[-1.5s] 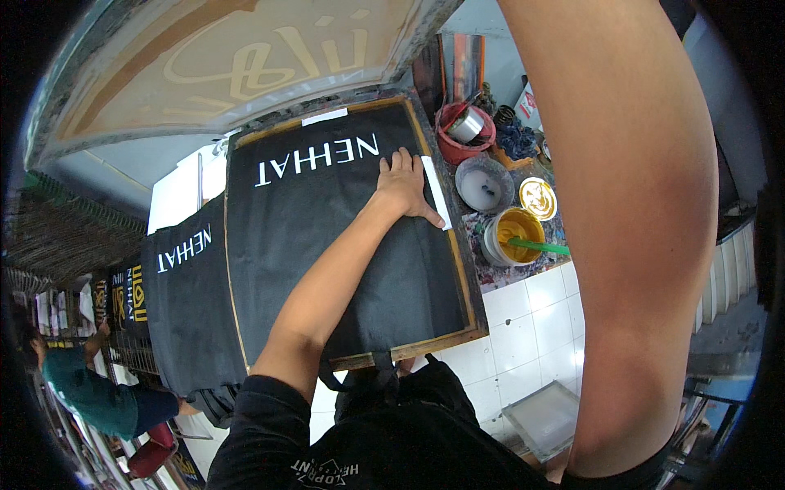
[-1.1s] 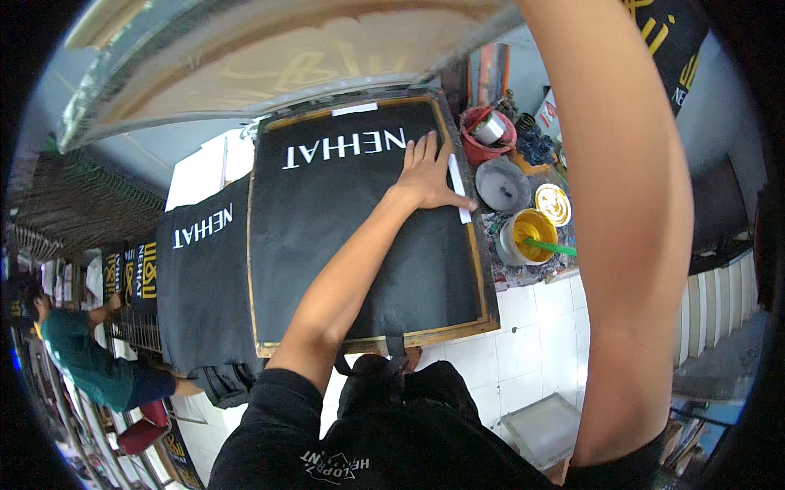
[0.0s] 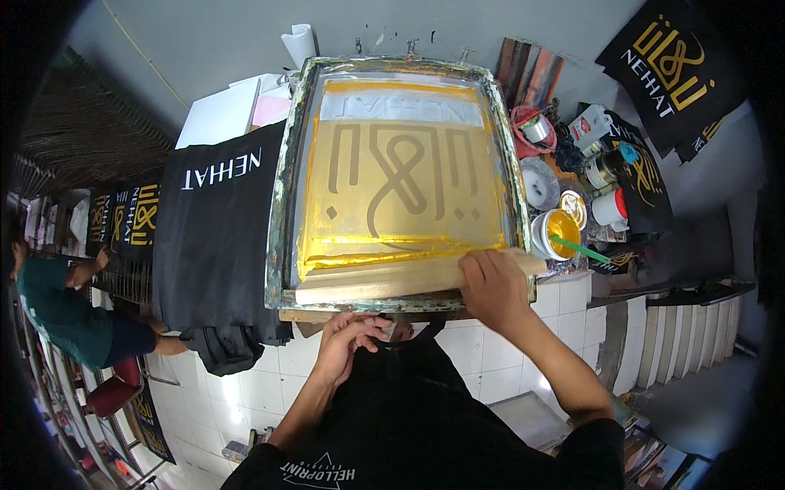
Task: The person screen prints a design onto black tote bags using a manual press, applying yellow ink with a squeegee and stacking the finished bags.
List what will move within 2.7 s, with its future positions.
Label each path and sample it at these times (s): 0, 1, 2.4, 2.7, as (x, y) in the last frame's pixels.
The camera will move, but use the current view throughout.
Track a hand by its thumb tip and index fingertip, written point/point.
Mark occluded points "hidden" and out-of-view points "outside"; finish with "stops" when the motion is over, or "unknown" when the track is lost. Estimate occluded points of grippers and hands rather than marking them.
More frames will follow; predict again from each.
screen printing frame: (400, 184) (392, 180) (406, 188) (392, 112)
wooden squeegee: (411, 277) (389, 99) (399, 285) (386, 25)
left hand: (368, 323)/(377, 314) (346, 105)/(338, 84) (311, 311)/(233, 266) (263, 201)/(223, 182)
right hand: (465, 276)/(468, 267) (412, 118)/(443, 103) (470, 288)/(467, 270) (566, 92)/(579, 55)

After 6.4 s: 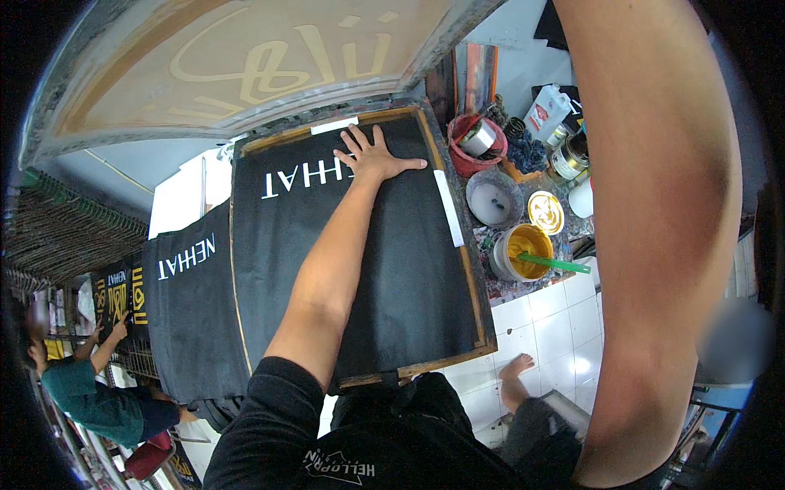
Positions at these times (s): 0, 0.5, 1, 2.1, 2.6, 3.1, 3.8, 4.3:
screen printing frame: hidden hidden (251, 79) (336, 241) (339, 242) (336, 248) stops
wooden squeegee: hidden hidden hidden (338, 332) (322, 240) (317, 144) (317, 216) (339, 341)
left hand: (426, 169)/(371, 128) (421, 163)/(368, 124) (446, 239)/(423, 174) (333, 381)/(344, 374) (334, 388)/(346, 378) (314, 374)/(333, 367) (265, 235)/(259, 224) (281, 360)/(276, 344)

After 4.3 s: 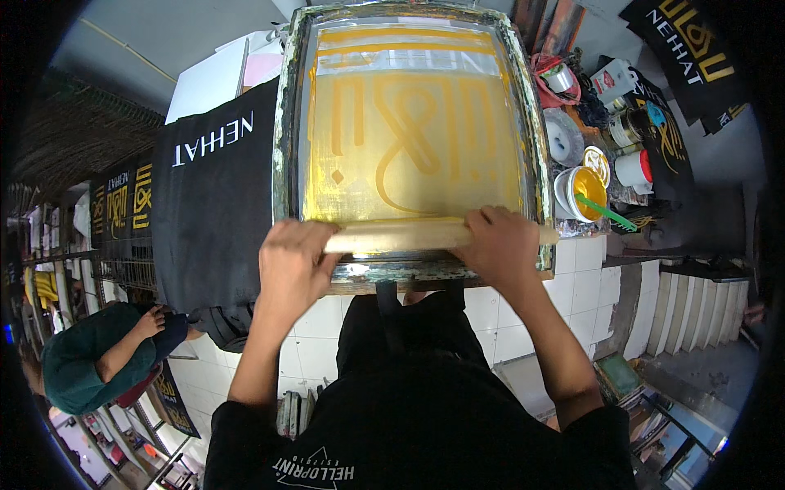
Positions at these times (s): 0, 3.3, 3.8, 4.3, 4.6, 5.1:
screen printing frame: (407, 141) hidden hidden outside (420, 104) (411, 135)
wooden squeegee: (411, 236) hidden hidden hidden (434, 55) (421, 202)
black NEHHAT tote bag: (216, 202) (409, 158) (412, 147) (436, 141) (436, 141) hidden
left hand: (335, 252)/(335, 231) (504, 97)/(460, 45) (503, 87)/(454, 37) (505, 35)/(468, 12) (310, 239)/(352, 242) (377, 284)/(386, 279)

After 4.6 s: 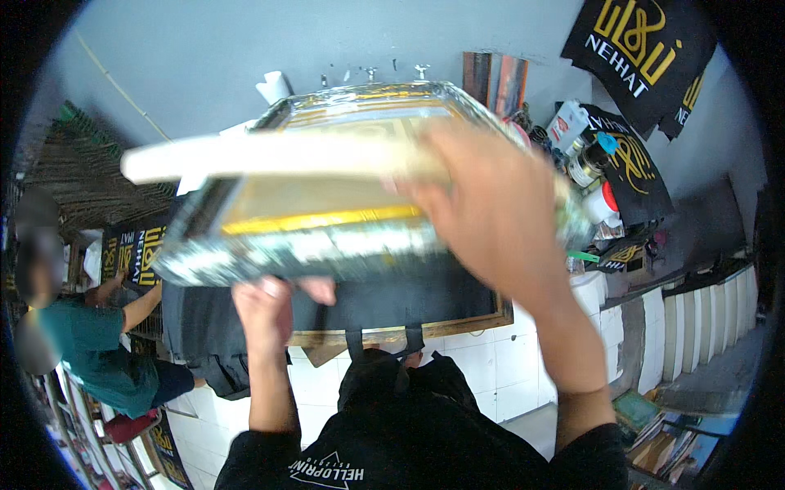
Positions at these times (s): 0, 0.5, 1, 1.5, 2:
screen printing frame: (368, 184) (377, 209) stops
wooden squeegee: (331, 157) (378, 263) (379, 230) (362, 118) (370, 142)
left hand: (272, 277)/(306, 286) (349, 336)/(359, 332) (346, 343)/(359, 338) (335, 342)/(360, 350) (322, 154)/(313, 147)
right hand: (408, 185)/(434, 153) (422, 275)/(430, 259) (422, 234)/(423, 220) (390, 124)/(403, 108) (386, 158)/(416, 140)

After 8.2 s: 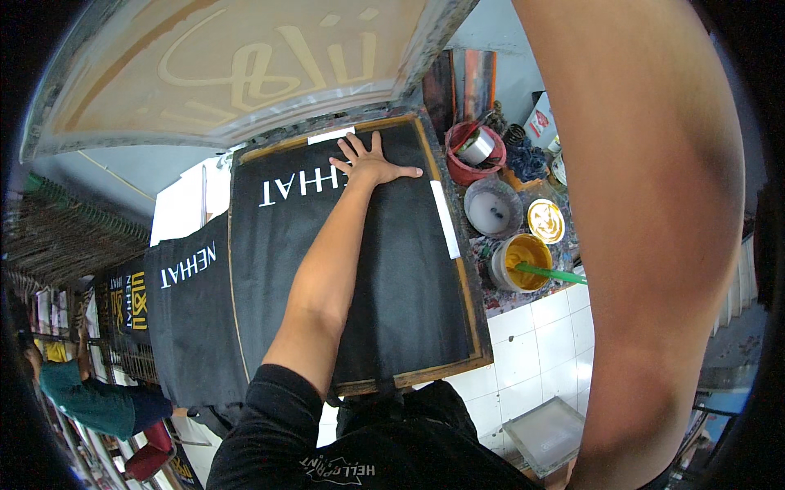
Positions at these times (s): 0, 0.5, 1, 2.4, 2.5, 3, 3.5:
screen printing frame: hidden hidden (212, 114) (326, 257) (328, 258) (313, 255) (323, 255)
wooden squeegee: hidden hidden hidden (311, 220) (308, 182) (299, 131) (288, 133)
left hand: (422, 177)/(373, 134) (432, 220)/(412, 154) (448, 241)/(425, 176) (319, 393)/(335, 384) (316, 393)/(336, 383) (277, 394)/(300, 397) (284, 365)/(302, 368)

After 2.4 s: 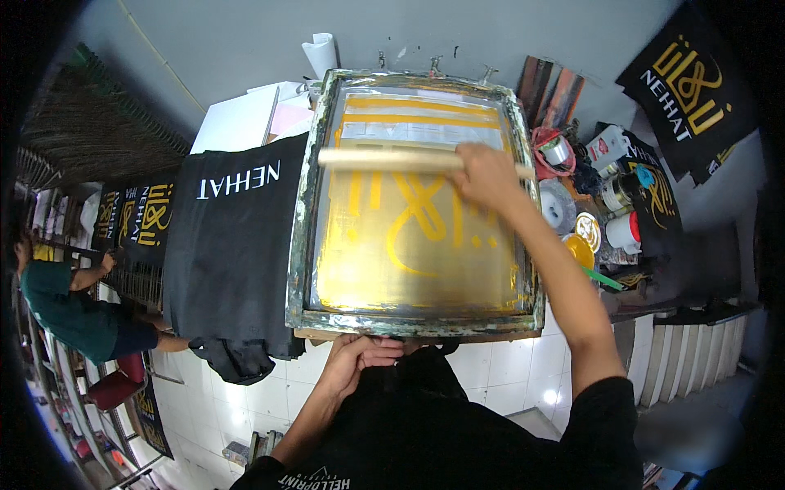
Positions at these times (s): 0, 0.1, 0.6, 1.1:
wooden squeegee: (420, 162) (421, 128) (411, 81) (425, 76)
left hand: (375, 340)/(389, 334) (372, 339)/(390, 332) (334, 333)/(354, 341) (362, 299)/(376, 307)
right hand: (455, 175)/(462, 157) (451, 141)/(458, 121) (442, 92)/(449, 71) (551, 178)/(552, 175)

